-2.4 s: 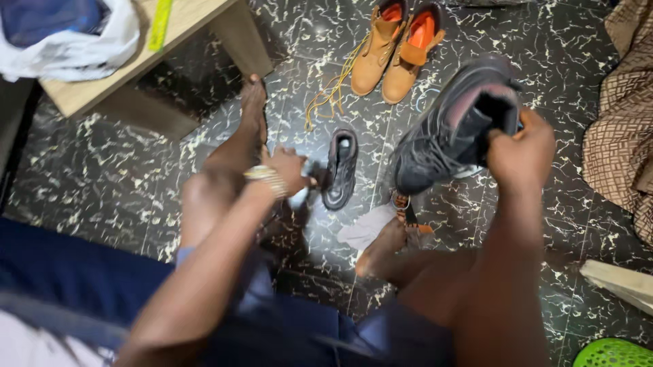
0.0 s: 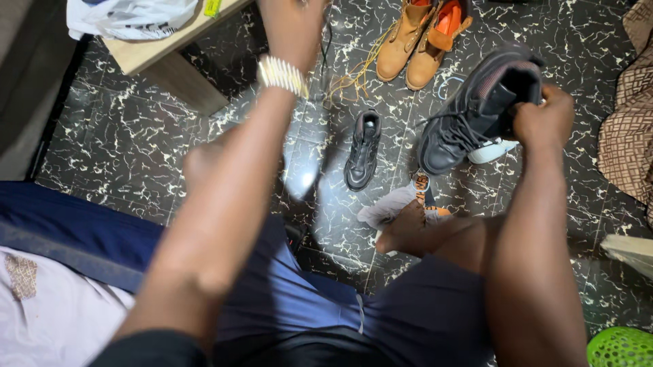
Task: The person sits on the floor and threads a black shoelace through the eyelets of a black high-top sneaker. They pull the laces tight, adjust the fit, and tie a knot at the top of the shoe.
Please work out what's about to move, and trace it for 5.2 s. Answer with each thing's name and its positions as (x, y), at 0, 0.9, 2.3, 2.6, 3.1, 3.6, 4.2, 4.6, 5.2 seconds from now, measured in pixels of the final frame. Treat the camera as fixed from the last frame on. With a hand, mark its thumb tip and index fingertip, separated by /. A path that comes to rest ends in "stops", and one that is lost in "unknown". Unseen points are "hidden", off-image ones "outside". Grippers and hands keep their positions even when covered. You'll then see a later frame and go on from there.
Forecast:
black high-top sneaker: (477, 112) (449, 131) (312, 223) (330, 211) (335, 216) (337, 217) (341, 251) (337, 244) (333, 252)
black shoelace: (326, 43) (322, 97) stops
black shoelace: (454, 133) (454, 133) (341, 219) hidden hidden hidden (365, 218) (383, 244) (340, 261)
left hand: outside/(309, 14) (373, 145)/(363, 136) (330, 237)/(320, 223) (358, 238)/(355, 227) (375, 244)/(372, 226) (366, 236)/(371, 229) (347, 241)/(348, 214) (348, 242)/(349, 211) (308, 236)/(365, 212)
right hand: (520, 112)/(530, 92) (486, 131)/(498, 110) (356, 224)/(355, 191) (380, 227)/(381, 195) (381, 231)/(379, 215) (385, 232)/(382, 204) (385, 231)/(379, 215) (422, 235)/(411, 221) outside

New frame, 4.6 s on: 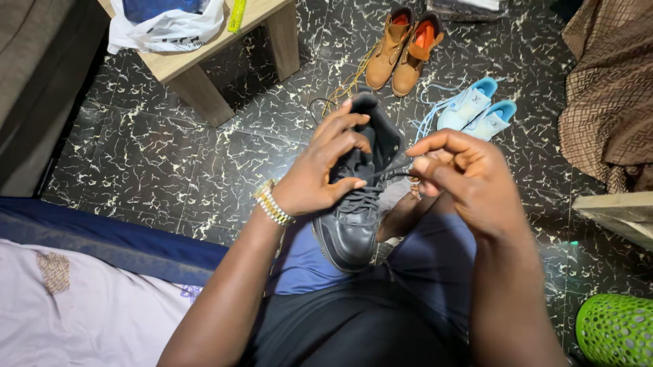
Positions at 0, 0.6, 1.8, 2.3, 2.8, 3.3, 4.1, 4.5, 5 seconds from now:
black shoelace: (393, 173) (360, 194) (396, 158) (470, 178) (375, 193) (379, 188) (324, 180) (311, 184) (368, 198)
left hand: (363, 183)/(363, 152) (330, 182)/(376, 147) (338, 180)/(375, 146) (335, 178)/(371, 144) (359, 186)/(374, 143) (353, 182)/(375, 138) (355, 171)/(368, 135) (291, 142)/(299, 128) (346, 195)/(364, 165)
right hand: (421, 162)/(412, 154) (652, 122)/outside (413, 158)/(406, 164) (597, 157)/(573, 167) (467, 185)/(467, 177) (387, 195)/(388, 189) (257, 305)/(233, 268) (374, 177)/(406, 133) (371, 170)/(394, 152)

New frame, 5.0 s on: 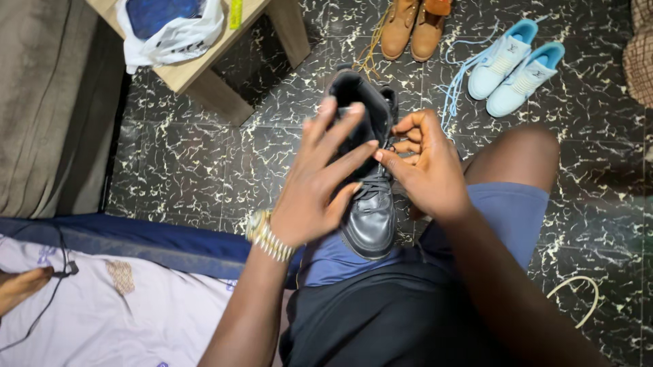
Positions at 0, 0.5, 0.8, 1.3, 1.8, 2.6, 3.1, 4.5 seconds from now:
black high-top sneaker: (365, 168) (357, 163) (353, 162) (357, 163) stops
black shoelace: (372, 183) (352, 176) (365, 179) (364, 181) (372, 182) (409, 178) (398, 180) (366, 176)
left hand: (350, 184)/(363, 150) (333, 161)/(342, 153) (331, 165)/(342, 158) (336, 175)/(352, 164) (340, 171)/(352, 165) (342, 172)/(353, 167) (342, 173)/(354, 168) (333, 148)/(330, 145)
right hand: (375, 153)/(397, 130) (360, 178)/(360, 166) (369, 187)/(366, 169) (377, 174)/(380, 173) (389, 184)/(388, 185) (477, 170)/(454, 185) (467, 186)/(449, 192) (379, 182)/(386, 173)

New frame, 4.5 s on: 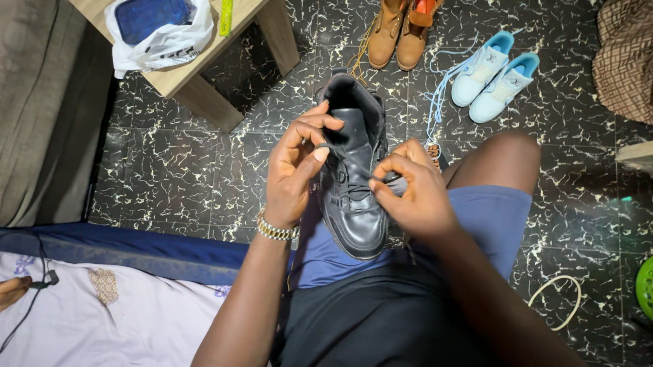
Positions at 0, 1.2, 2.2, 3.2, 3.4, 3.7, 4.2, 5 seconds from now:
black high-top sneaker: (352, 168) (366, 176) (350, 170) (345, 166) (346, 166) (350, 163) (354, 161) (359, 163)
black shoelace: (359, 178) (363, 136) (315, 184) (341, 184) (343, 186) (351, 183) (359, 184) (350, 185)
left hand: (327, 150)/(323, 148) (373, 195)/(366, 154) (298, 151)/(307, 141) (336, 165)/(317, 169) (336, 163)/(321, 179) (332, 163)/(320, 174) (334, 165)/(320, 173) (344, 168)/(327, 176)
right hand: (372, 184)/(379, 175) (380, 147)/(377, 152) (356, 186)/(360, 181) (349, 184)/(346, 168) (352, 186)/(348, 178) (355, 180)/(359, 172) (372, 173)/(368, 162) (359, 189)/(355, 178)

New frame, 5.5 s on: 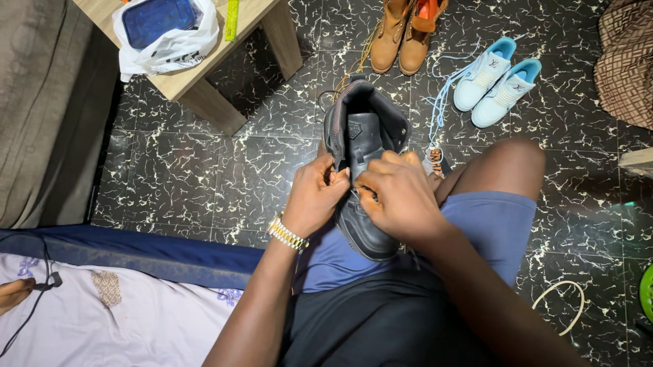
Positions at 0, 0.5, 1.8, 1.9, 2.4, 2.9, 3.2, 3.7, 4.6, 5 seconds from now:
black high-top sneaker: (364, 170) (367, 174) (367, 171) (367, 171) (366, 172) (367, 171) (366, 173) (360, 170) (350, 178) (357, 178)
black shoelace: (355, 192) (365, 195) (360, 198) (354, 197) (364, 198) (361, 199) (358, 201) (431, 179) (372, 188) (378, 191)
left hand: (346, 175)/(328, 184) (350, 174)/(335, 176) (350, 178)/(327, 186) (349, 177)/(325, 186) (346, 176)/(335, 185) (348, 178)/(329, 187) (347, 178)/(327, 187) (339, 172)/(327, 182) (361, 193)/(362, 186) (366, 192)/(365, 192)
right hand: (363, 196)/(361, 188) (370, 199)/(370, 190) (369, 193)/(364, 182) (367, 198)/(364, 190) (372, 192)/(372, 187) (371, 196)/(369, 184) (370, 197)/(369, 192) (638, 98)/(631, 93) (376, 187)/(381, 164) (373, 192)/(383, 164)

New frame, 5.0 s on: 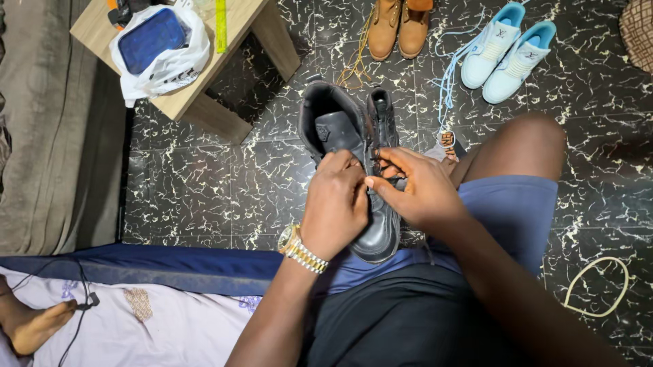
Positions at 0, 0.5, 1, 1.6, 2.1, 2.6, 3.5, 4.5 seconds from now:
left hand: (361, 185)/(360, 185) (365, 186)/(362, 181) (361, 183)/(361, 176) (359, 183)/(359, 180) (369, 186)/(363, 176) (370, 170)/(361, 173) (361, 179)/(359, 177) (370, 186)/(372, 179)

